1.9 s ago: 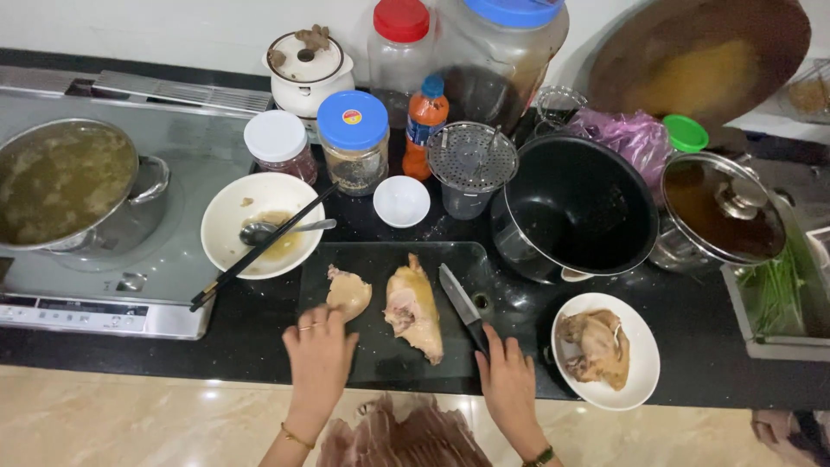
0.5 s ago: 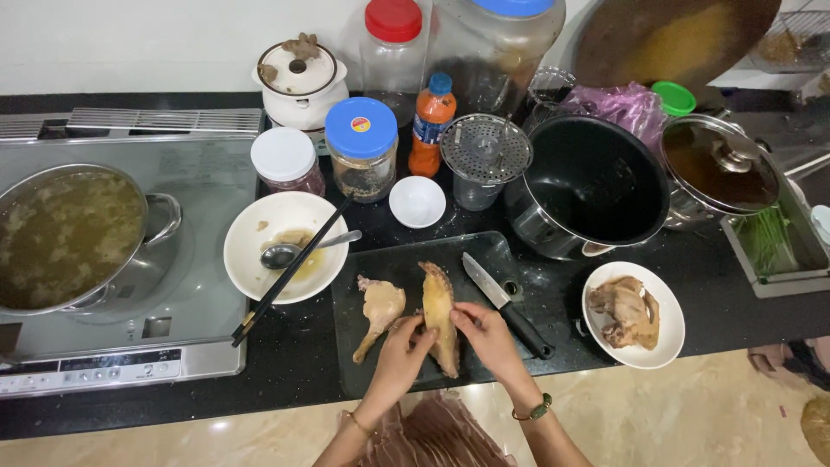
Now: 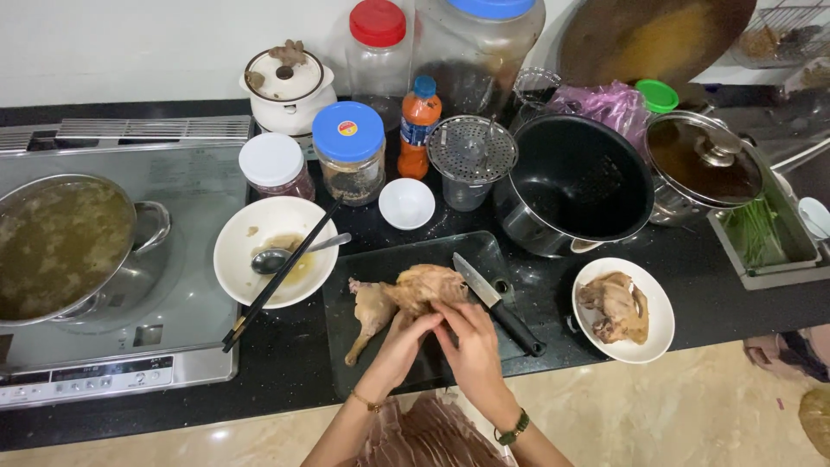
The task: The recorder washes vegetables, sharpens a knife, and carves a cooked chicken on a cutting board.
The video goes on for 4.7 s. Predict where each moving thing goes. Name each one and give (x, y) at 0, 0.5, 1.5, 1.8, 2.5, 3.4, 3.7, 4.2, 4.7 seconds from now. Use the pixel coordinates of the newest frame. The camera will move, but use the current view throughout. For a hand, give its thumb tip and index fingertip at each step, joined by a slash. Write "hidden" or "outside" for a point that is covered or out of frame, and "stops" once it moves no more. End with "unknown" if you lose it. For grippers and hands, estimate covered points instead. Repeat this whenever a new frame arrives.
large cooked chicken piece: (428, 288) (442, 303) (444, 304) (449, 291) (448, 288) (447, 300) (446, 304) (441, 304) (436, 299)
left hand: (433, 316)/(439, 300) (426, 303)/(437, 296) (435, 292)/(437, 281) (426, 288)/(444, 282) (431, 300)/(443, 296) (442, 315)/(448, 292) (439, 314)/(445, 289) (442, 306)/(442, 292) (438, 297)/(438, 284)
right hand: (438, 326)/(438, 301) (479, 300)/(478, 277) (449, 314)/(461, 272) (446, 304)/(463, 265) (450, 302)/(471, 267) (448, 305)/(459, 284) (455, 302)/(457, 283) (448, 309)/(454, 280) (445, 304)/(450, 274)

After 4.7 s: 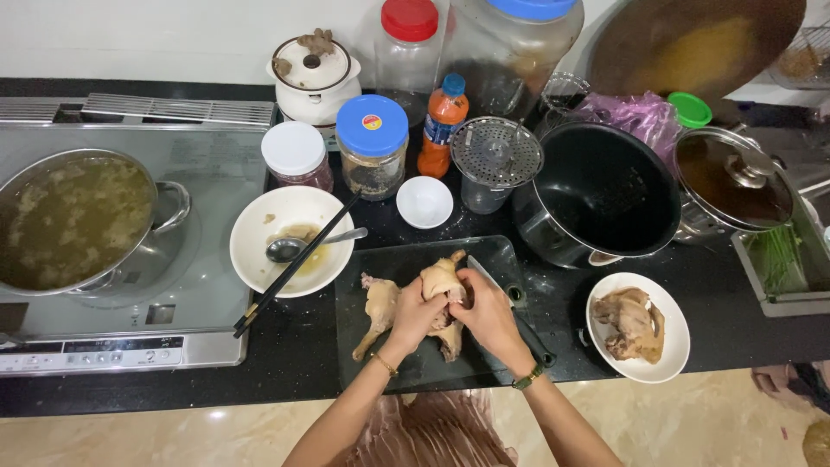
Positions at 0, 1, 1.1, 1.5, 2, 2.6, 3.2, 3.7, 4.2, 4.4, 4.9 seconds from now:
large cooked chicken piece: (444, 296) (450, 302) (451, 304) (456, 307) (451, 316) (451, 297) (419, 276) (423, 275) (421, 280) (419, 279) (427, 281)
small chicken wing piece with skin: hidden hidden hidden hidden (479, 278) (489, 285) (561, 293) (451, 318) (448, 327) stops
left hand: (446, 294)/(446, 282) (444, 294)/(450, 285) (442, 294)/(447, 285) (445, 298)/(450, 280) (457, 284)/(462, 259) (439, 280)/(442, 264) (399, 260)/(393, 244) (396, 261)/(389, 248) (406, 273)/(398, 259) (408, 276)/(399, 261) (411, 273)/(398, 266)
right hand: (452, 302)/(459, 272) (474, 291)/(469, 272) (477, 290)/(470, 274) (484, 294)/(478, 283) (466, 289)/(468, 276) (488, 272)/(485, 266) (564, 279)/(563, 278) (449, 331)/(456, 305) (434, 292)/(445, 268) (434, 287)/(441, 268) (449, 296)/(451, 288)

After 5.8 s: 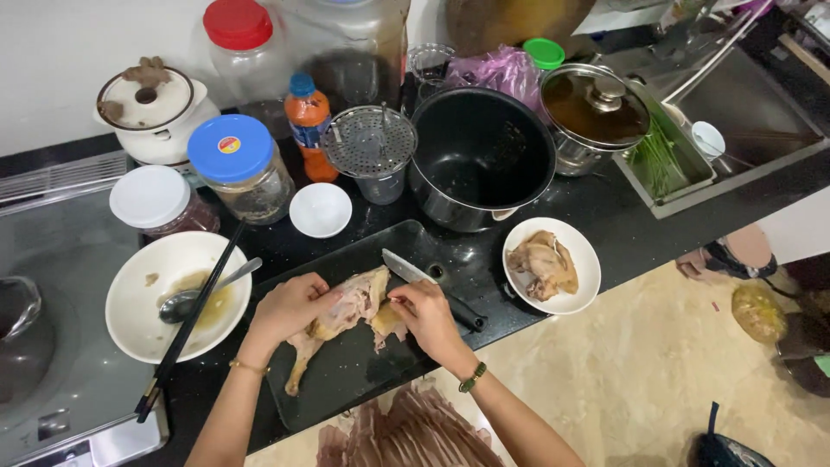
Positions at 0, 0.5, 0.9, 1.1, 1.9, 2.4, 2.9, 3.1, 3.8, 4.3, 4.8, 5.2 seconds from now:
large cooked chicken piece: (350, 302) (354, 283) (361, 268) (371, 267) (415, 272) (422, 272) (427, 273) (426, 272) (423, 276) (424, 277) (352, 299) (349, 311)
left hand: (340, 295)/(324, 294) (351, 282)/(338, 280) (351, 265)/(346, 271) (357, 265)/(356, 271) (401, 272)/(402, 278) (410, 269)/(410, 276) (415, 270)/(415, 276) (414, 269)/(413, 276) (409, 273)/(409, 278) (408, 277)/(408, 283) (338, 306)/(340, 302) (332, 316)/(337, 316)
right hand: (393, 304)/(395, 295) (541, 275)/(543, 264) (583, 263)/(583, 244) (579, 236)/(572, 219) (582, 236)/(572, 218) (588, 235)/(579, 218) (591, 232)/(580, 215) (597, 227)/(590, 218) (591, 215)/(582, 205) (606, 209)/(607, 198) (473, 281)/(474, 272) (450, 289)/(454, 273)

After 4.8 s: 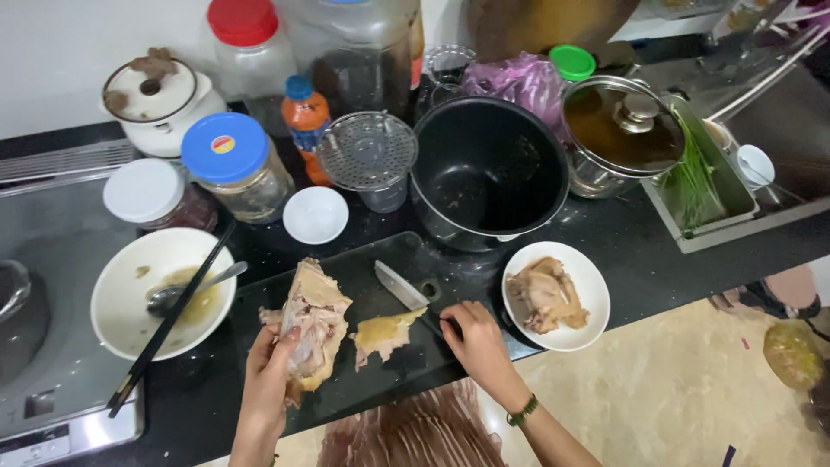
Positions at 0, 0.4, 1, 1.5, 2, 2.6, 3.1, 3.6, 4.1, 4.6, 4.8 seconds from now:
large cooked chicken piece: (313, 324) (307, 337) (336, 321) (371, 310) (380, 312) (387, 312) stops
black-handled kitchen knife: (423, 306) (426, 301) (522, 330) (609, 314) (614, 306) (618, 306) (616, 295) (614, 299) (621, 299) stops
left hand: (294, 331)/(300, 326) (285, 340)/(295, 339) (317, 318)/(322, 319) (354, 310)/(358, 312) (365, 313)/(367, 314) (371, 312)/(374, 316) stops
right hand: (444, 326)/(447, 316) (423, 327)/(430, 311) (519, 352)/(519, 325) (631, 342)/(628, 321) (641, 335)/(635, 312) (635, 331)/(633, 311) (630, 318)/(632, 295) (622, 308)/(620, 295) (625, 311)/(626, 298) stops

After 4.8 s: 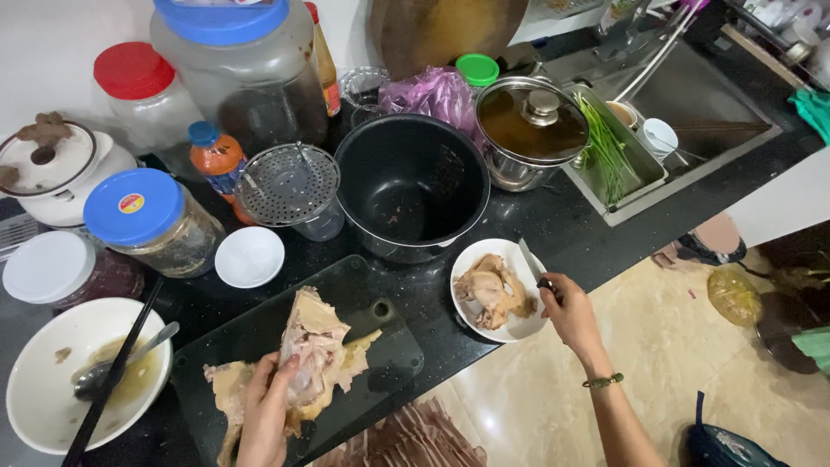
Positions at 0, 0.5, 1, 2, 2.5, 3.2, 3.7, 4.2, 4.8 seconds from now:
large cooked chicken piece: (313, 350) (312, 348) (312, 352) (279, 368) (172, 442) outside outside outside outside
black-handled kitchen knife: (541, 279) (545, 278) (531, 273) (509, 312) (281, 373) (221, 426) stops
small chicken wing piece with skin: (354, 358) (354, 358) (354, 358) (354, 358) (354, 358) (299, 386) (265, 406) (210, 437) (210, 437)
left hand: (293, 357)/(298, 357) (292, 355)/(299, 355) (291, 360)/(298, 358) (251, 387)/(252, 379) (144, 464)/(164, 454) outside outside outside outside
right hand: (545, 289)/(545, 277) (548, 289)/(549, 278) (539, 287)/(535, 271) (534, 327)/(524, 305) (333, 368)/(318, 350) (246, 448)/(234, 424) (167, 459)/(166, 432) (169, 456)/(161, 422) (202, 435)/(192, 408)

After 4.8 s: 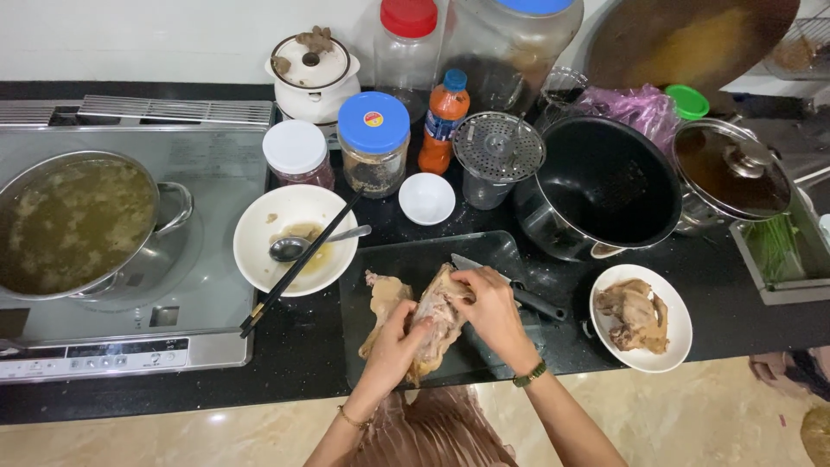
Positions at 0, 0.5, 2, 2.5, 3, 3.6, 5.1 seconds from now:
large cooked chicken piece: (437, 320) (440, 318) (401, 289) (430, 296) (436, 298) (427, 298) (429, 327)
left hand: (428, 320)/(422, 318) (425, 322)/(421, 317) (391, 294)/(396, 296) (418, 303)/(422, 298) (432, 310)/(427, 304) (411, 302)/(415, 297) (429, 320)/(426, 313)
right hand: (455, 298)/(457, 275) (463, 288)/(463, 279) (478, 313)/(481, 305) (447, 301)/(453, 282) (448, 301)/(453, 289) (480, 298)/(482, 288) (456, 309)/(449, 289)

